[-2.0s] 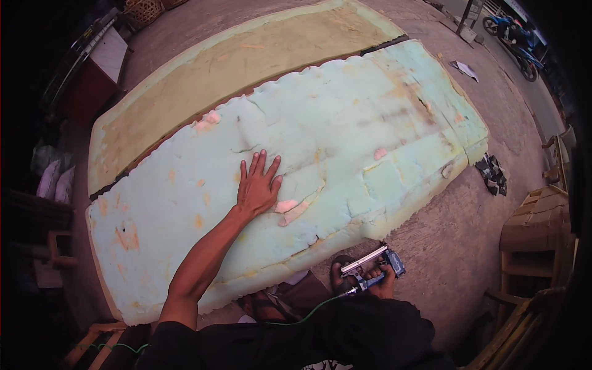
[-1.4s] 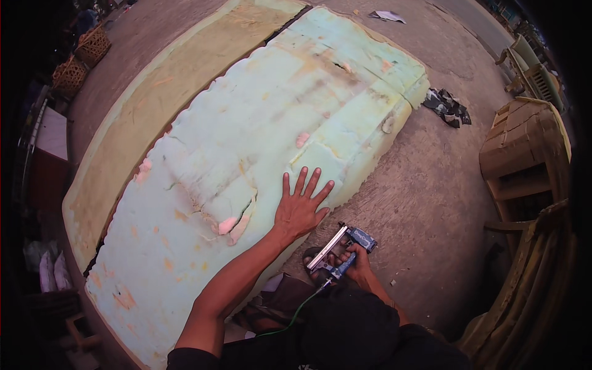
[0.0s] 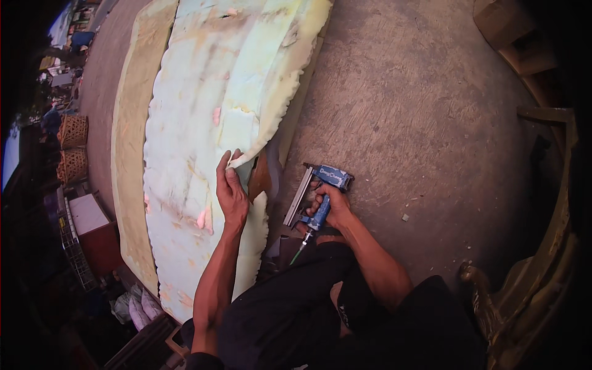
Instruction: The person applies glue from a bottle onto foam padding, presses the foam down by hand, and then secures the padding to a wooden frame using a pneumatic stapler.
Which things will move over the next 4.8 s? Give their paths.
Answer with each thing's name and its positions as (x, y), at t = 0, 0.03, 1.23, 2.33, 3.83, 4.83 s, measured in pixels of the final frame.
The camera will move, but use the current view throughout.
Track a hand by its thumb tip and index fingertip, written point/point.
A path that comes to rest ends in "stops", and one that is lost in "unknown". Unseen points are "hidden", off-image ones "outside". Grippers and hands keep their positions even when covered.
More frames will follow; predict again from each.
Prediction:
blue pneumatic stapler: (320, 190) (320, 191) (291, 207) (294, 211) (316, 205) (302, 223)
light green foam sheet: (217, 143) (217, 143) (217, 158) (216, 174) (257, 154) (257, 154)
left hand: (237, 169)/(232, 152) (232, 168)/(231, 152) (272, 177)/(274, 168) (262, 227)/(256, 216) (237, 293)/(245, 287) unknown
right hand: (317, 190)/(312, 184) (317, 190)/(312, 184) (287, 212)/(283, 207) (289, 213)/(286, 208) (310, 206)/(308, 202) (309, 194)/(310, 198)

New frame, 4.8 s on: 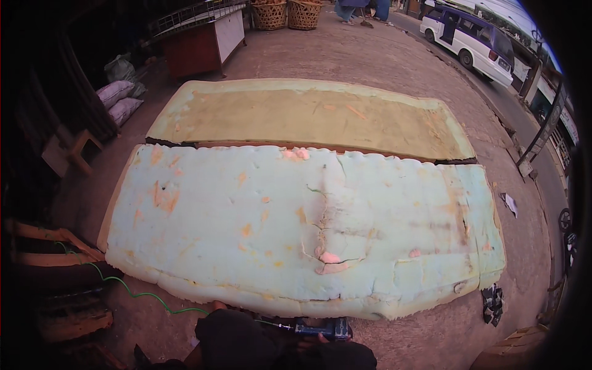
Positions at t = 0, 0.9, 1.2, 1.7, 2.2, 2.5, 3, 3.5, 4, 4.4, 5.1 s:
blue pneumatic stapler: (324, 329) (273, 315) stops
padded wooden sofa frame: (301, 203) (313, 207) (311, 210) (321, 129) (304, 167) (300, 205) (299, 93) (289, 122) (376, 123) stops
light green foam sheet: (305, 231) (315, 229) (314, 234) (334, 71) (298, 132) (303, 200) outside (275, 31) (272, 40) (272, 40) (396, 41)
right hand: (343, 323)/(336, 322) (368, 308)/(357, 301) (371, 311)/(361, 301) (475, 172)/(457, 193) (466, 220)/(446, 235) (438, 271)/(424, 276) (452, 40)/(459, 73) (487, 142)/(470, 168) (371, 242)/(368, 247) (507, 139)/(505, 118) (518, 217)/(518, 203)

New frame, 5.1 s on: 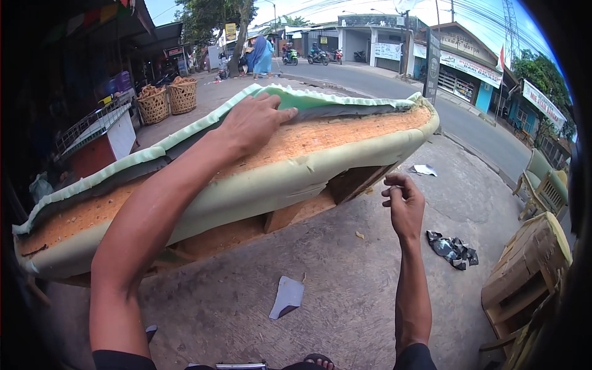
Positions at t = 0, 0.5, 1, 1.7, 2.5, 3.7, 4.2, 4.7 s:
blue pneumatic stapler: (241, 366) (241, 366) (241, 366) (241, 366) (241, 366) (241, 366) (240, 346) (369, 247)
light green foam sheet: (222, 113) (218, 105) (232, 100) (230, 104) (287, 113) (113, 181) stops
left hand: (273, 118)/(290, 109) (262, 112)/(278, 103) (299, 123)/(290, 122) (365, 121)/(360, 107) (399, 119)/(386, 118) unknown
right hand: (394, 184)/(387, 174) (375, 105)/(370, 96) (385, 113)/(377, 105) (378, 88)/(378, 89) (415, 108)/(407, 102) outside (251, 350)/(240, 353) (373, 238)/(370, 245)

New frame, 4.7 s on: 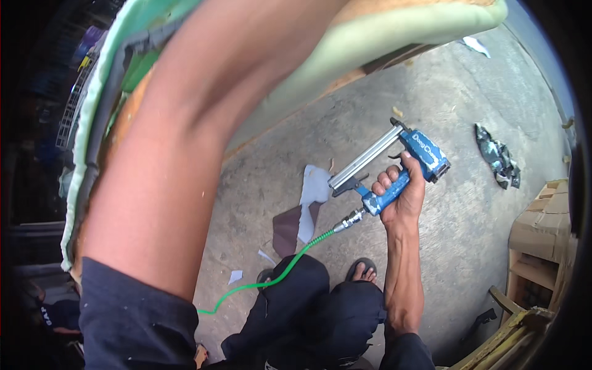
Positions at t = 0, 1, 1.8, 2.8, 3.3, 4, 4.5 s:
blue pneumatic stapler: (400, 166) hidden (501, 32) (531, 47) hidden (507, 14) (507, 17)
light green foam sheet: (100, 79) (100, 79) (100, 79) (409, 6) outside hidden hidden
left hand: outside outside (456, 14)/outside outside outside outside outside

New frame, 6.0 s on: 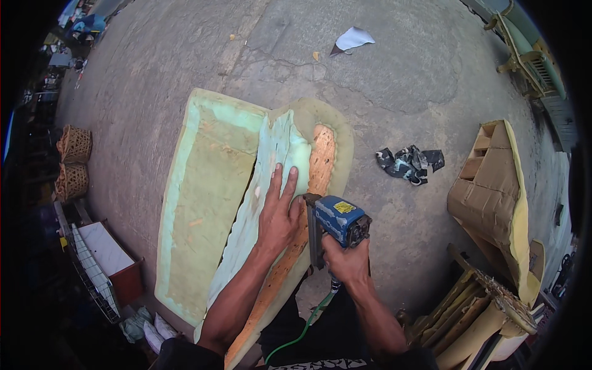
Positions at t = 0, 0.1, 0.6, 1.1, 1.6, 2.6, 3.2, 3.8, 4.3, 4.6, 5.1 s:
blue pneumatic stapler: (337, 220) (332, 219) (332, 214) (327, 225) (321, 261) (312, 269) (301, 272) (290, 287) (285, 303) (290, 300) (307, 300)
left hand: (300, 201)/(295, 168) (300, 202)/(298, 170) (296, 208)/(293, 173) (295, 213)/(292, 175) (288, 236)/(275, 201) (275, 263)/(262, 233) (272, 264)/(260, 236) (268, 271)/(255, 247) (263, 282)/(250, 261) (263, 282)/(252, 261) (266, 263)/(261, 253)
right hand: (326, 236)/(326, 226) (320, 233)/(320, 223) (322, 227)/(320, 218) (314, 238)/(316, 228) (307, 273)/(310, 262) (296, 281)/(302, 269) (288, 284)/(292, 273) (276, 294)/(282, 284) (273, 312)/(279, 304) (274, 308)/(280, 299) (291, 308)/(294, 300)

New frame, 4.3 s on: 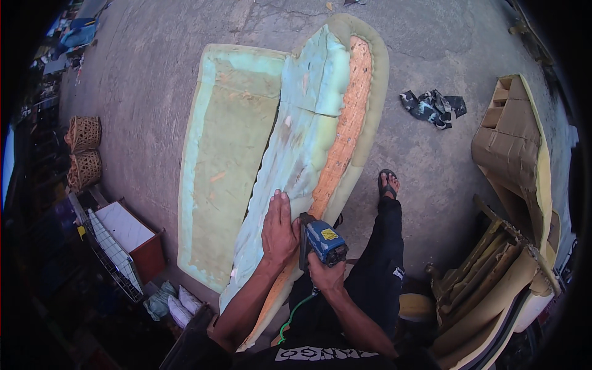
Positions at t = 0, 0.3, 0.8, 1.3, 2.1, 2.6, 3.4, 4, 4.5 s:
blue pneumatic stapler: (323, 242) (328, 238) (350, 233) (341, 207) (350, 238) (342, 232) (338, 234) (317, 258) (317, 250)
left hand: (297, 220)/(283, 194) (297, 219)/(286, 194) (304, 189)/(297, 179) (305, 184)/(303, 178) (281, 222)/(274, 201) (292, 198)/(296, 183) (285, 202)/(286, 186) (290, 243)/(279, 217) (292, 244)/(283, 220)
right hand: (310, 254)/(315, 245) (311, 248)/(317, 239) (333, 244)/(335, 235) (326, 220)/(335, 204) (333, 251)/(338, 242) (322, 246)/(329, 232) (319, 244)/(326, 234) (303, 269)/(309, 260) (304, 259)/(311, 247)

